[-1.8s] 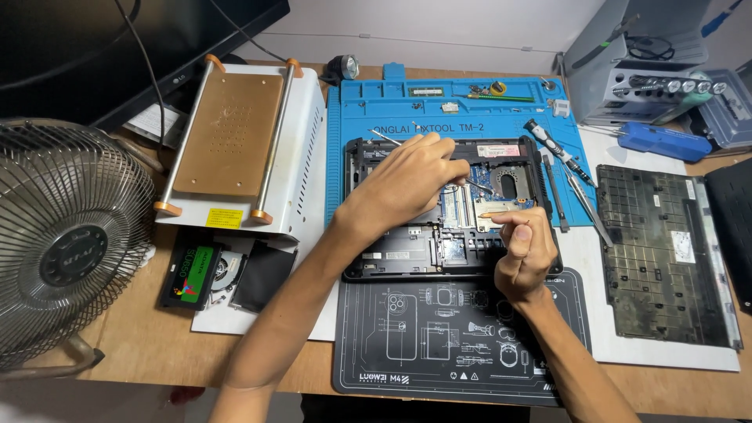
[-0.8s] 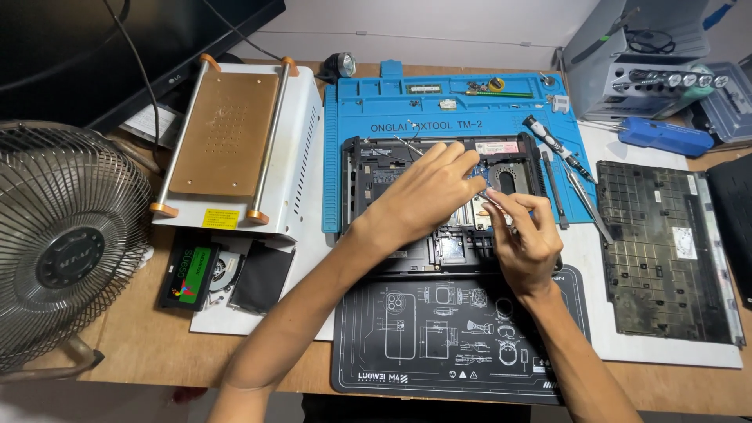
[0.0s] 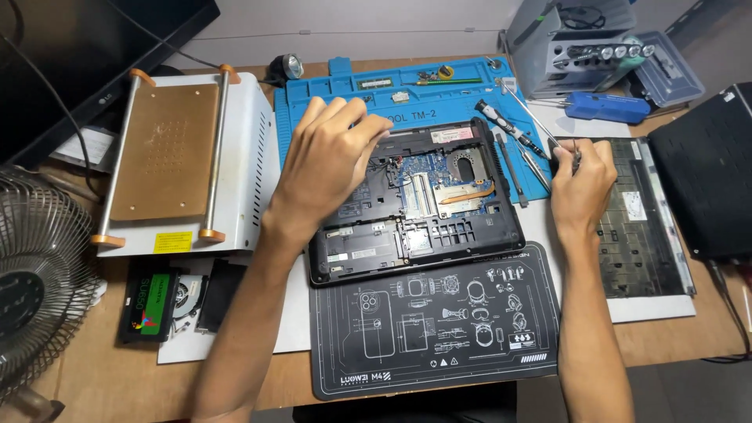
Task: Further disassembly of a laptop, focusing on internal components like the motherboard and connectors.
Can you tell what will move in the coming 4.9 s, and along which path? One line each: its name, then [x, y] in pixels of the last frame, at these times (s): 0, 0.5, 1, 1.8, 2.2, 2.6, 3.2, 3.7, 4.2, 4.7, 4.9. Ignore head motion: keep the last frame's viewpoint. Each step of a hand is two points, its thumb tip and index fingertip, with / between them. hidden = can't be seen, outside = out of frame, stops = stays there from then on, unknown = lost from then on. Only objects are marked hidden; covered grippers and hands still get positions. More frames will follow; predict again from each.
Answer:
thin metal pry tool: [537, 122] [520, 122] [516, 118] stops
black precision screwdriver with silver cap: [576, 159] [564, 162] [533, 150] [480, 184] [489, 204] [469, 218] [444, 219] [441, 211] [437, 208] stops
left hand: [382, 134]/[384, 126] [392, 141]/[394, 146] [399, 148]/[400, 151] [419, 148]/[417, 148] [409, 219]/[413, 208] [389, 225]/[391, 213] [397, 237]/[394, 217] [425, 259]/[397, 217] [422, 255]/[394, 222] stops
right hand: [564, 148]/[562, 147] [557, 158]/[551, 152] [534, 149]/[533, 123] [468, 181]/[484, 170] [473, 185]/[485, 188] [451, 208]/[456, 195] [432, 220]/[461, 202] [428, 218]/[461, 211] [427, 219]/[462, 203] [427, 218]/[460, 198] [430, 214]/[463, 193]

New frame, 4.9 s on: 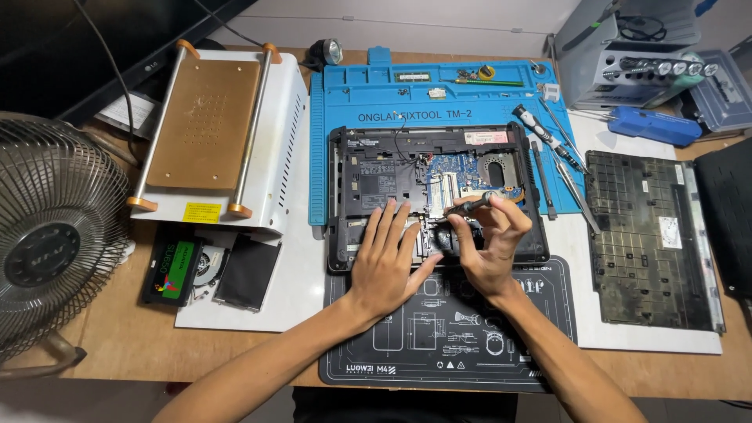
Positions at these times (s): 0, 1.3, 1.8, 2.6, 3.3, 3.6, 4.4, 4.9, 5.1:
black precision screwdriver with silver cap: [465, 207] [433, 214] [436, 210] [428, 214] stops
left hand: [442, 256]/[418, 226] [437, 255]/[415, 227] [438, 257]/[418, 226] [419, 245]/[416, 225] stops
right hand: [456, 216]/[493, 199] [420, 221]/[444, 201] [431, 220]/[449, 200] [432, 221]/[448, 201] stops

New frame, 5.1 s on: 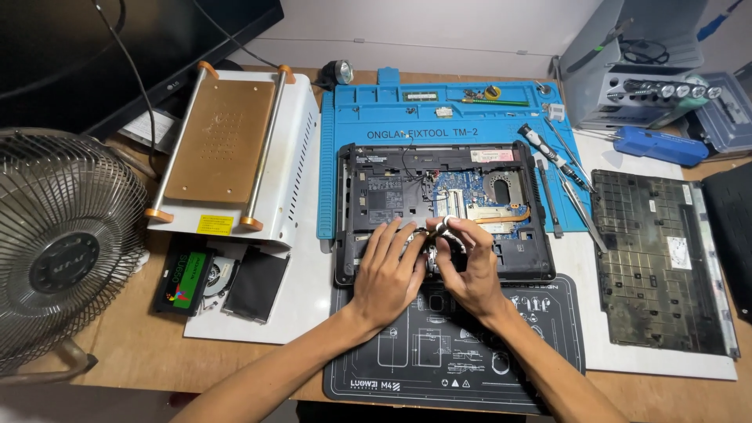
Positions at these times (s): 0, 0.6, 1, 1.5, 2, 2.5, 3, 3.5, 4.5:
black precision screwdriver with silver cap: [436, 231] [437, 230] [436, 228] [437, 229] [437, 229] [444, 233] [452, 240] [452, 237] [454, 246]
left hand: [424, 256]/[423, 236] [423, 255]/[422, 235] [422, 256]/[422, 235] [423, 254]/[423, 235] [422, 255]/[423, 235] [424, 254]/[423, 235] [420, 252]/[416, 250] stops
right hand: [436, 241]/[449, 220] [436, 242]/[453, 220] [433, 239]/[454, 216] [434, 239]/[455, 216] [437, 239]/[457, 215] [440, 242]/[466, 222] [440, 251]/[475, 232] [442, 246]/[476, 229] [448, 254]/[477, 238]

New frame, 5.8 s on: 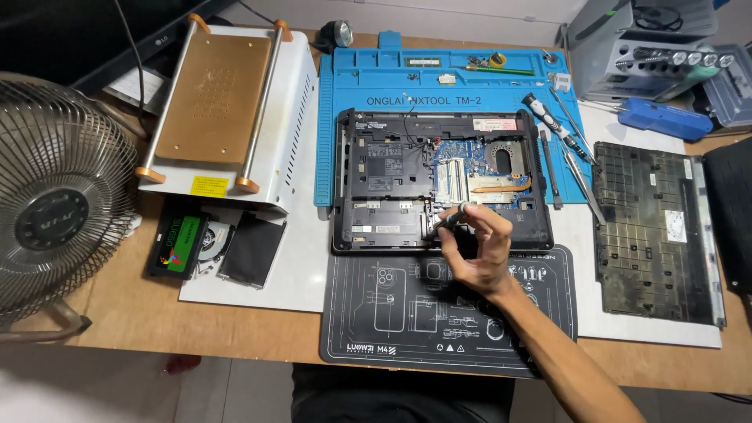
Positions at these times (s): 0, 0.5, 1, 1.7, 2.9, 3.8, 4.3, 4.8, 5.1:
right hand: [441, 231]/[469, 208] [439, 224]/[464, 201] [441, 225]/[462, 205] [436, 224]/[455, 205] [429, 225]/[452, 209] [435, 224]/[455, 210] [436, 226]/[453, 213] [430, 227]/[453, 209] [436, 224]/[456, 207]

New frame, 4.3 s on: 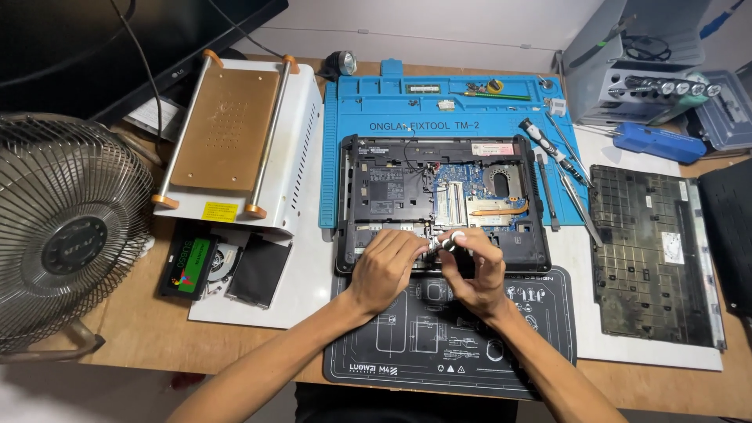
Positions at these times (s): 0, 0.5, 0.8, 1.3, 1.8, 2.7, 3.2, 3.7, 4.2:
black precision screwdriver with silver cap: [445, 243] [445, 245] [446, 245] [445, 245] [441, 246] [455, 248] [457, 248] [460, 245] [455, 252]
left hand: [425, 248]/[425, 248] [426, 250]/[421, 252] [425, 249]/[417, 254] [424, 248]/[420, 250] [426, 249]/[428, 248] [427, 252]/[428, 248] [427, 250]/[430, 247] [421, 249]/[430, 247] [394, 197]/[403, 193]
right hand: [442, 253]/[458, 241] [436, 253]/[458, 238] [442, 250]/[462, 235] [441, 251]/[458, 236] [435, 256]/[451, 242] [443, 254]/[474, 247] [444, 254]/[476, 250] [450, 253]/[479, 247] [442, 258]/[470, 255]

